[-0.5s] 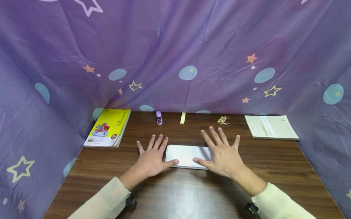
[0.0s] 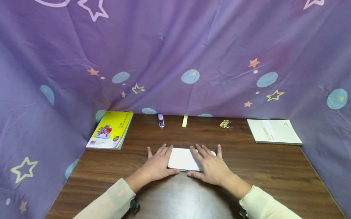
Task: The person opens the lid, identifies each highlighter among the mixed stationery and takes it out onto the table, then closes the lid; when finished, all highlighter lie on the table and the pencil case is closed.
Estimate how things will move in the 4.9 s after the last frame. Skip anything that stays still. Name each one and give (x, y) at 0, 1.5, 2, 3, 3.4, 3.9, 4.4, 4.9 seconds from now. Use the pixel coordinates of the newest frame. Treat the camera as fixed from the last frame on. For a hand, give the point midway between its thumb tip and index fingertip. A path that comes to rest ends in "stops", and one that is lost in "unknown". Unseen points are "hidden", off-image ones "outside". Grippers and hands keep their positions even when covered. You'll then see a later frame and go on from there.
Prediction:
right hand: (194, 158) (193, 158) (193, 158) (194, 154) (195, 152) (201, 145) (202, 153) (200, 154)

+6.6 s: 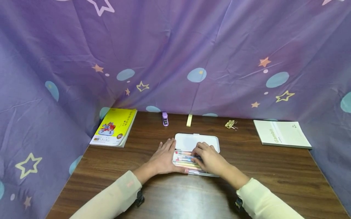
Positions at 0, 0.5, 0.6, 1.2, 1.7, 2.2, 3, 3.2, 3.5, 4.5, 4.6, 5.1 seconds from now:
blue highlighter: (191, 157) (191, 157) (191, 157) (193, 154) (209, 153) (227, 151) (241, 152) stops
right hand: (197, 157) (197, 157) (197, 157) (198, 155) (209, 153) (227, 151) (242, 152) (243, 151) (242, 151) (241, 149) (241, 150) (231, 150)

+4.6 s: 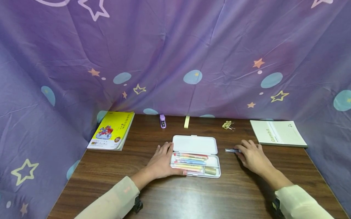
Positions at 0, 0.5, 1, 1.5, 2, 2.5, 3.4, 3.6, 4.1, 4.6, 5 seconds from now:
blue highlighter: (192, 162) (192, 162) (192, 162) (192, 162) (188, 161) (187, 161) (189, 159) (192, 159) (204, 156) (216, 153) (227, 152)
right hand: (239, 150) (229, 150) (210, 153) (196, 160) (195, 161) (193, 161) (194, 159) (197, 158) (206, 155) (218, 153) (229, 151)

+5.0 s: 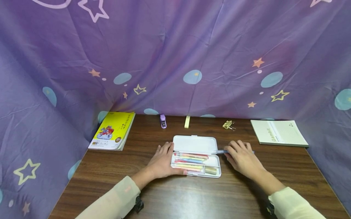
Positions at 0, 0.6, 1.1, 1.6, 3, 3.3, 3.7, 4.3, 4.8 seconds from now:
blue highlighter: (227, 152) (239, 154) (240, 154) (239, 155) stops
right hand: (229, 151) (242, 153) (243, 153) (242, 153) (222, 152) (209, 155) (197, 158) (196, 156) (198, 156)

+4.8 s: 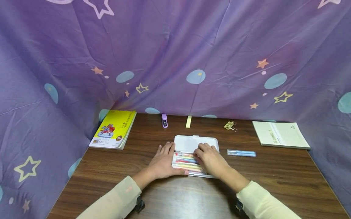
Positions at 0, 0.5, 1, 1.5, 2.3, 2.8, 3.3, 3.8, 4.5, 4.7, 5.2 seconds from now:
pink highlighter: (192, 155) (192, 155) (196, 155) (207, 154) (230, 155) (238, 156) (240, 157) stops
right hand: (199, 156) (199, 156) (201, 155) (210, 153) (233, 154) (243, 156) stops

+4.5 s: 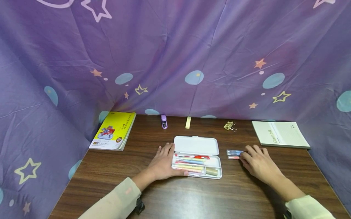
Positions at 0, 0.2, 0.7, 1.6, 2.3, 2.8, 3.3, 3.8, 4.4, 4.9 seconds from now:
right hand: (246, 158) (246, 158) (245, 156) (204, 158) (196, 161) (196, 159) (195, 158) (195, 158) (195, 157) (200, 155)

